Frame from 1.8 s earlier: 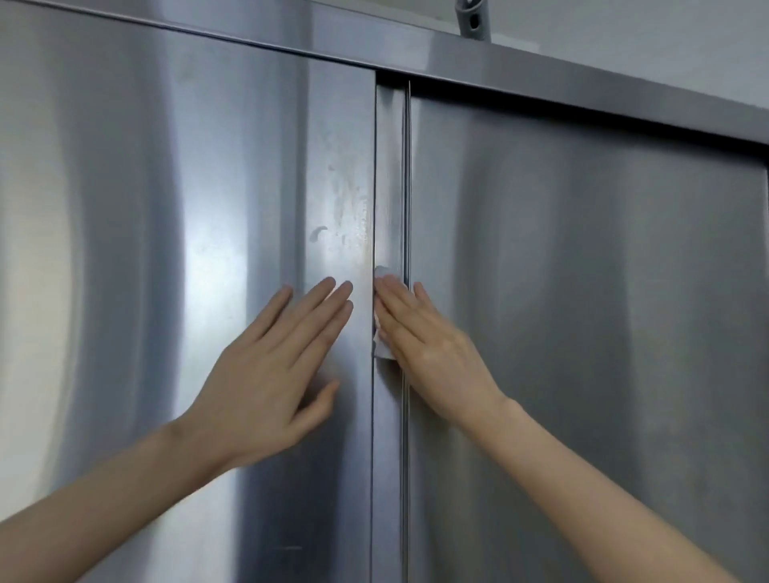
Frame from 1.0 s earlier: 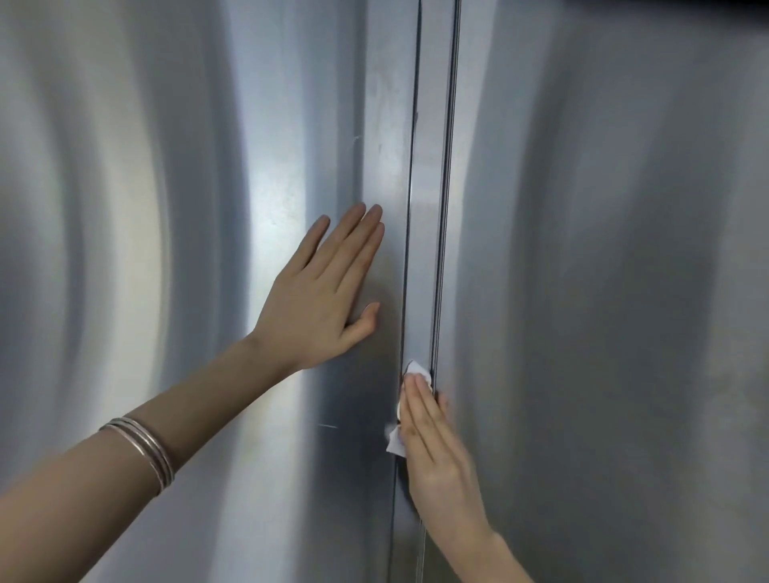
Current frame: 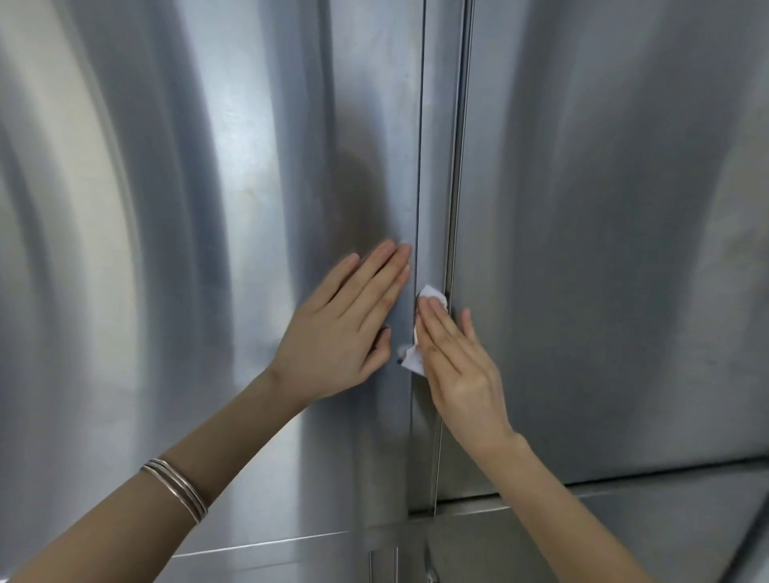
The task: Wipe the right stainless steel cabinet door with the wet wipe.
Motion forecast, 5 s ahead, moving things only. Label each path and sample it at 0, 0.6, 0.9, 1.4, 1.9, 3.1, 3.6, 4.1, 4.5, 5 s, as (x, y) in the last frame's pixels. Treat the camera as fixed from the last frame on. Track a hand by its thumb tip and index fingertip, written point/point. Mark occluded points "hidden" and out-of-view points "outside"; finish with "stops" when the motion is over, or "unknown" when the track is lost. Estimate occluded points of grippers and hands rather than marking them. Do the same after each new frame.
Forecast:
white wet wipe: (422, 329) (426, 319) (424, 380) (425, 410) (425, 429) (514, 465) (757, 364) outside outside outside
stainless steel sliding cabinet door: (601, 234) (601, 234) (601, 234) (601, 234) (601, 234) (601, 234) (601, 234) outside outside outside
left hand: (384, 312)/(400, 254) (384, 311)/(400, 254) (383, 320)/(402, 262) (375, 404)/(399, 351) (375, 404)/(399, 350) (402, 404)/(423, 364) (647, 330)/(664, 294) outside outside (745, 271)/outside
right hand: (423, 344)/(424, 313) (429, 326)/(425, 305) (422, 385)/(418, 375) (424, 414)/(423, 402) (424, 430)/(425, 419) (516, 467)/(523, 464) (756, 369)/outside outside outside outside

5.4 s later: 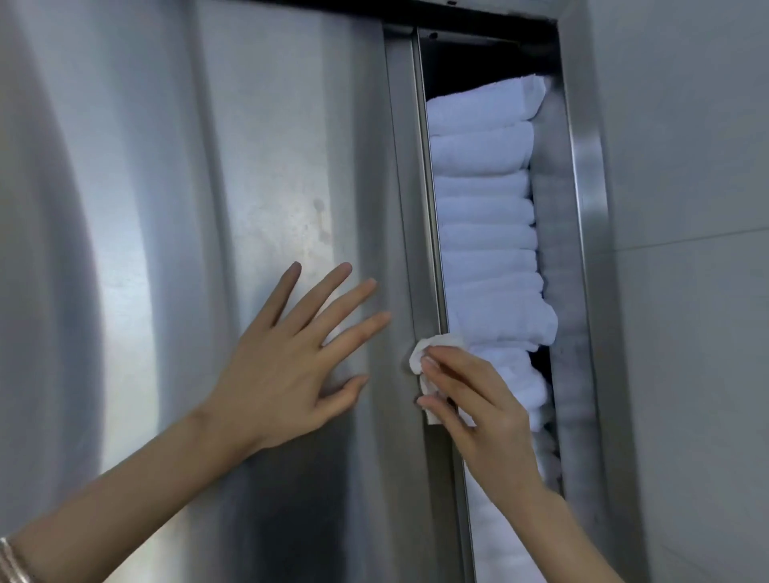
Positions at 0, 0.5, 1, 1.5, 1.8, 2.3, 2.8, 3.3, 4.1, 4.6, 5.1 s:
white wet wipe: (431, 367) (429, 331) (427, 348) (420, 284) (409, 206) (407, 178) (400, 124) (397, 89) (394, 78) (411, 214) (421, 307)
stainless steel sliding cabinet door: (216, 295) (194, 258) stops
left hand: (363, 365)/(379, 307) (359, 366)/(376, 309) (358, 367)/(374, 310) (337, 302)/(350, 237) (338, 300)/(350, 230) (337, 302)/(349, 235) (337, 303)/(350, 236) (337, 302)/(349, 237) (335, 300)/(348, 234) (338, 304)/(357, 251) (355, 400)/(366, 326)
right hand: (424, 383)/(428, 356) (407, 356)/(397, 334) (431, 369)/(423, 344) (425, 286)/(416, 271) (410, 214)/(408, 192) (404, 201)/(401, 174) (399, 146)/(395, 128) (400, 101)/(389, 91) (399, 81)/(391, 75) (426, 232)/(410, 226) (425, 321)/(421, 317)

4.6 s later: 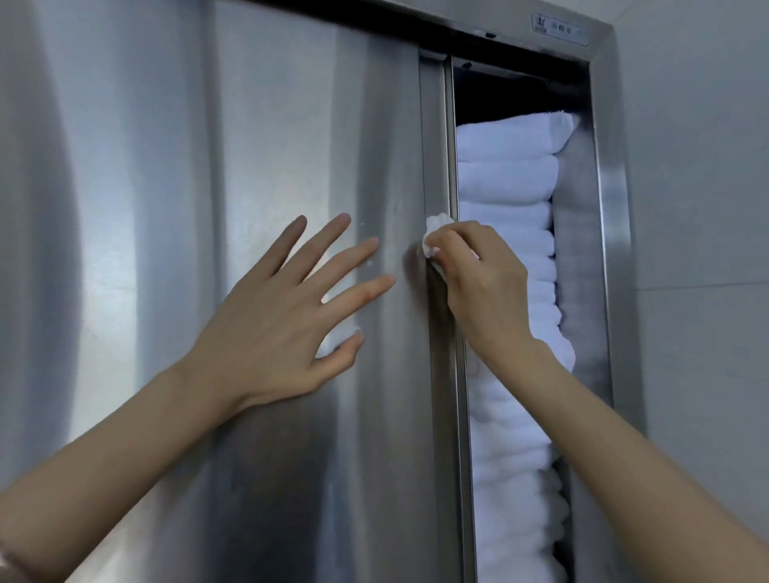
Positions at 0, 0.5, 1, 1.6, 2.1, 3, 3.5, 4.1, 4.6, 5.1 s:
white wet wipe: (436, 237) (440, 333) (447, 456) (449, 511) (450, 532) outside outside outside outside outside
stainless steel sliding cabinet door: (228, 301) (228, 301) (228, 301) (228, 301) (228, 301) (228, 301) (228, 301) (228, 301) (331, 529) (385, 513)
left hand: (358, 325)/(380, 271) (367, 430)/(383, 350) (366, 451)/(391, 389) (379, 534)/(401, 448) (381, 538)/(401, 450) outside/(406, 555) outside/(406, 556) outside/(414, 554) outside/(467, 537) outside/(521, 525)
right hand: (450, 257)/(435, 249) (445, 348)/(439, 344) (450, 466)/(443, 456) (455, 516)/(440, 511) (462, 540)/(441, 535) outside outside outside outside outside

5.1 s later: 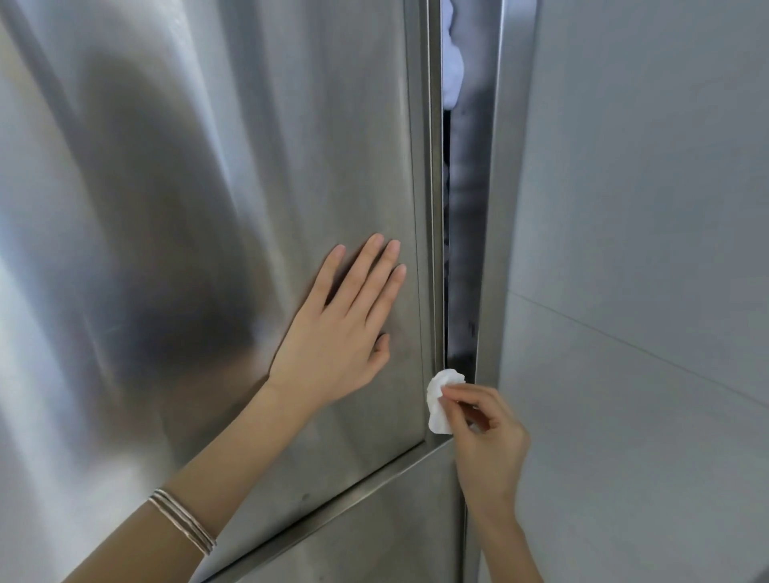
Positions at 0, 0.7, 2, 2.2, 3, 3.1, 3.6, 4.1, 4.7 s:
white wet wipe: (442, 399) (459, 389) hidden hidden hidden hidden hidden hidden hidden
stainless steel sliding cabinet door: (228, 240) (244, 240) outside outside outside outside hidden hidden hidden
left hand: (381, 319)/(396, 253) (402, 308)/(413, 247) unknown
right hand: (443, 405)/(442, 396) (460, 392)/(457, 386) unknown

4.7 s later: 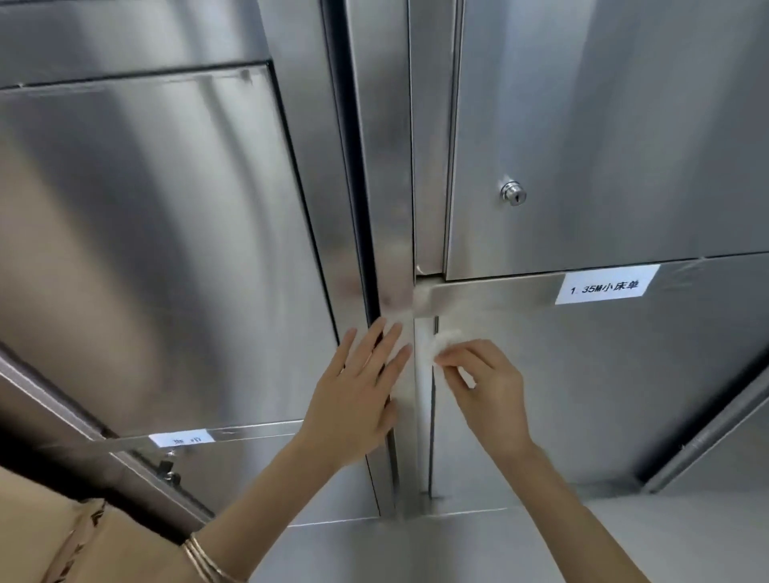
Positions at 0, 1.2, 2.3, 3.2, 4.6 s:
white wet wipe: (446, 352) (429, 318) (430, 328) (425, 405) (426, 449)
left hand: (390, 402)/(399, 347) (411, 370)/(400, 326) (411, 364)/(400, 329) (411, 416)/(414, 394) (408, 462)/(423, 447)
right hand: (446, 364)/(442, 358) (434, 331)/(420, 325) (429, 335)/(421, 335) (424, 410)/(423, 409) (423, 456)/(422, 454)

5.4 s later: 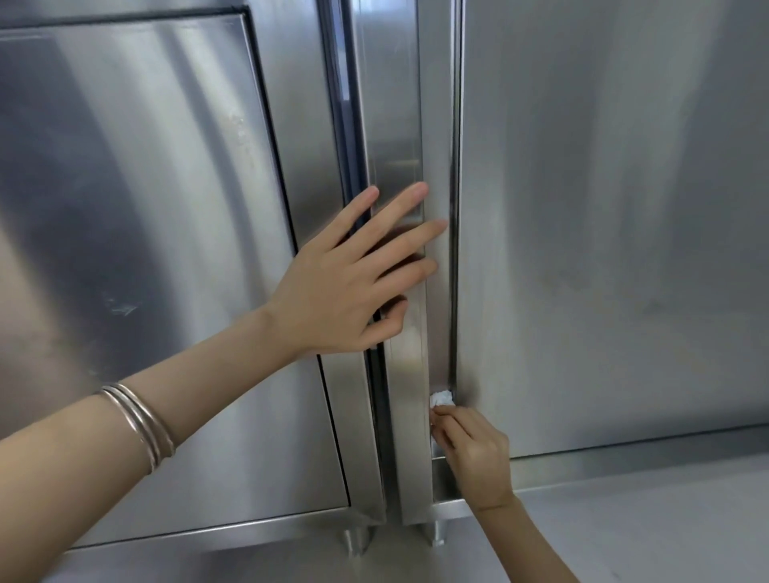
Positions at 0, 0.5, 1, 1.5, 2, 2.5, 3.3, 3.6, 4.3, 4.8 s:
white wet wipe: (440, 411) (454, 454) outside outside outside outside outside outside outside outside
left hand: (402, 281)/(418, 253) (398, 289)/(416, 264) (726, 154)/outside outside outside outside outside outside outside outside
right hand: (434, 429)/(438, 418) (454, 471)/(451, 463) outside outside outside outside outside outside outside outside

